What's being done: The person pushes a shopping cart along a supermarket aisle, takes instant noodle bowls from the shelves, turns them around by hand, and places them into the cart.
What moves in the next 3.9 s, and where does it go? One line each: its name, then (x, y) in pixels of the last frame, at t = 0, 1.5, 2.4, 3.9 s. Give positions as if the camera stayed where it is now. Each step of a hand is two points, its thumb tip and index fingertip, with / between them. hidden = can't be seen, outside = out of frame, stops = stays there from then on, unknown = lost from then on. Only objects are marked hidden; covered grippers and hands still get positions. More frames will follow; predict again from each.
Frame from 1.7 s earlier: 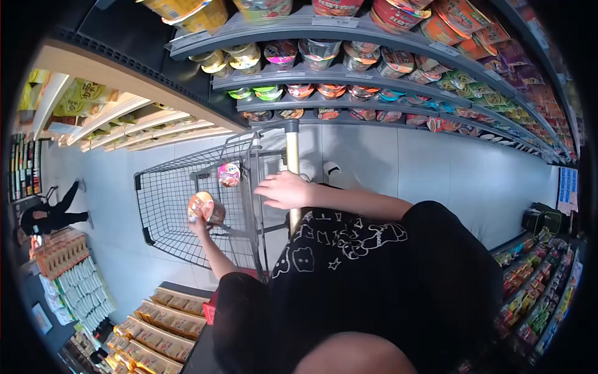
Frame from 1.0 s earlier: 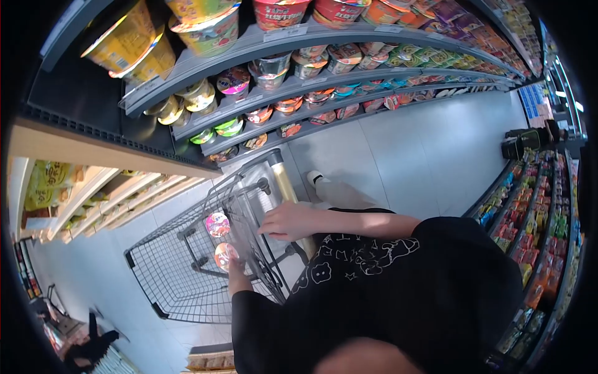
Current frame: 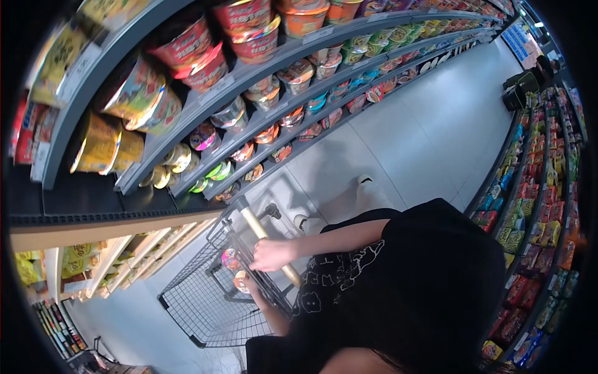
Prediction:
wire shopping cart: (226, 285) (393, 212) (398, 184) (394, 144)
green and yellow noodle bowl: (356, 43) (356, 43) (356, 43) (408, 79)
left hand: (241, 274)/(243, 274) (359, 206)/(350, 209) (351, 192)/(343, 194) (414, 89)/(404, 82)
right hand: (262, 268)/(262, 264) (404, 166)/(400, 167) (417, 144)/(416, 141) (426, 65)/(411, 70)

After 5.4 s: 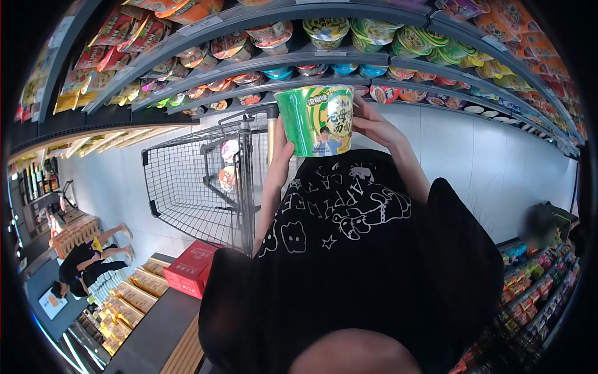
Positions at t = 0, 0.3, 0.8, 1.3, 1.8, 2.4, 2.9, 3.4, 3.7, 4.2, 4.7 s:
wire shopping cart: (206, 182) (206, 182) (206, 182) (206, 182) (206, 182) (193, 215) (174, 214) (171, 203) (168, 205) (189, 202) (204, 195)
green and yellow noodle bowl: (316, 120) (315, 122) (317, 119) (316, 125) (294, 132) (189, 198) (197, 198) (226, 201) (222, 197) stops
left hand: (292, 138)/(287, 110) (286, 138)/(289, 116) (290, 139)/(291, 114) (301, 139)/(285, 113) (279, 150)/(269, 122) (189, 205)/(187, 205) (199, 201)/(199, 201) (231, 204)/(233, 203) (236, 199)/(237, 198) (231, 197)/(226, 191) (234, 199)/(232, 191)
right hand: (354, 120)/(343, 91) (349, 121)/(334, 107) (351, 114)/(338, 101) (345, 132)/(343, 82) (328, 150)/(321, 93) (254, 164)/(248, 160) (254, 161)/(245, 160) (255, 159)/(245, 156) (252, 157)/(242, 156) (252, 159)/(243, 160) (259, 162)/(254, 161)

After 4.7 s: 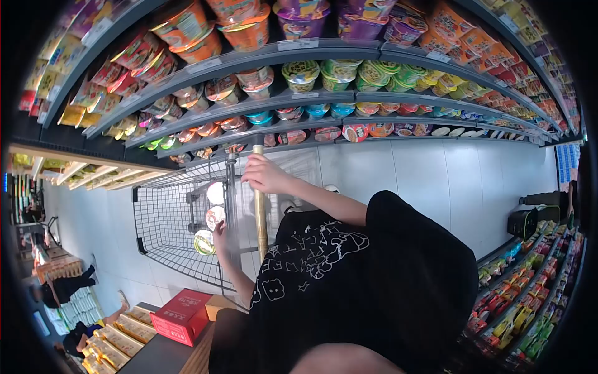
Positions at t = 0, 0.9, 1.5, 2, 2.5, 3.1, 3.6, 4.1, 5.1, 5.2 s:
wire shopping cart: (198, 217) (252, 202) (187, 201) stops
orange and cream noodle bowl: (255, 77) (255, 77) (252, 76) (278, 87) (320, 139) (292, 153) (300, 151) (311, 146) (191, 210) (192, 215)
left hand: (225, 227)/(223, 221) (275, 188)/(270, 177) (249, 202)/(247, 194) (230, 204)/(225, 199) (250, 173)/(239, 153) (279, 170)/(253, 141) (287, 168)/(261, 140) (304, 160)/(277, 133) (177, 229)/(174, 224) (182, 229)/(180, 229)
right hand: (251, 181)/(246, 180) (305, 157)/(298, 156) (249, 86)/(261, 65) (272, 104)/(281, 84) (332, 148)/(341, 124) (310, 141)/(300, 137) (310, 143)/(306, 136) (327, 137)/(319, 130) (244, 203)/(229, 186) (245, 201)/(236, 190)

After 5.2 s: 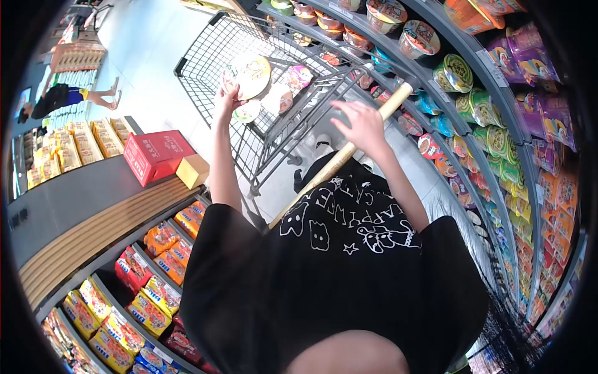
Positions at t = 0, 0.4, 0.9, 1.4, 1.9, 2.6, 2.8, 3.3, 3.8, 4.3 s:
wire shopping cart: (266, 105) (266, 105) (266, 105) (257, 77) (260, 80) (296, 105) (308, 113) (329, 128) (354, 156) (367, 171)
orange and cream noodle bowl: (247, 78) (268, 96) (266, 93) stops
left hand: (237, 86)/(234, 84) (255, 94)/(255, 95) (257, 89)/(245, 85) (286, 99)/(288, 95) (293, 104)/(300, 98) (330, 128)/(330, 123) (356, 138)/(352, 130) (376, 153)/(369, 145) (403, 190)/(398, 177) (412, 195)/(405, 184)
right hand: (333, 122)/(334, 105) (332, 113)/(332, 100) (320, 106)/(322, 95) (316, 108)/(317, 97) (321, 115)/(319, 106) (360, 159)/(367, 159) (379, 167)/(382, 165) (414, 196)/(412, 190) (430, 223)/(431, 220) (449, 237)/(449, 237)

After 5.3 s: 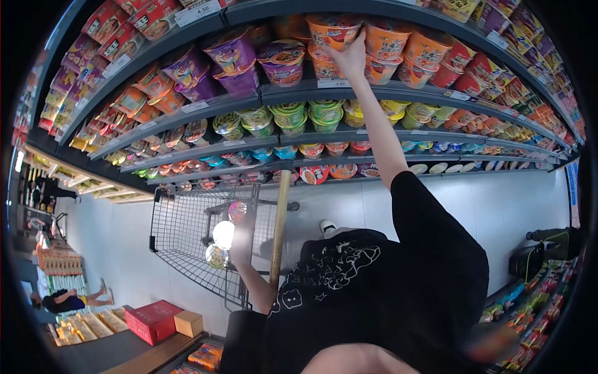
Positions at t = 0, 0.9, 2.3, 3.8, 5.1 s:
bright orange tomato noodle bowl: (334, 33) (262, 165) (246, 186) (248, 201) (250, 200)
left hand: (251, 220)/(249, 216) (256, 190)/(241, 179) (232, 199)/(229, 189) (221, 209)/(230, 199) (223, 202)/(220, 189)
right hand: (324, 48)/(363, 28) (286, 158)/(268, 163) (261, 170)/(253, 169) (260, 183)/(254, 170) (256, 193)/(260, 165)

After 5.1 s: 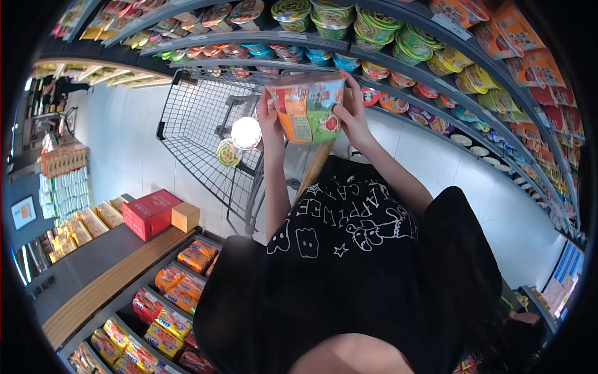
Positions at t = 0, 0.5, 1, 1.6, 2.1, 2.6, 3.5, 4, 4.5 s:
wire shopping cart: (226, 138) (226, 138) (226, 138) (219, 146) (213, 136) (210, 135) (241, 135) (276, 140) (309, 146)
bright orange tomato noodle bowl: (307, 108) (305, 136) (201, 141) (256, 166) (249, 158) (244, 155) stops
left hand: (281, 105)/(277, 86) (252, 154)/(260, 153) (179, 154)/(180, 158) (233, 167)/(232, 172) (229, 160)/(223, 165) (243, 158)/(240, 158) (274, 148)/(273, 144) (328, 156)/(324, 154) (364, 163)/(355, 161)
right hand: (331, 108)/(343, 74) (291, 160)/(280, 110) (279, 153)/(271, 136) (279, 145)/(269, 131) (276, 142)/(266, 127) (272, 140)/(265, 129) (302, 156)/(296, 142) (358, 168)/(351, 156) (406, 174)/(402, 165)

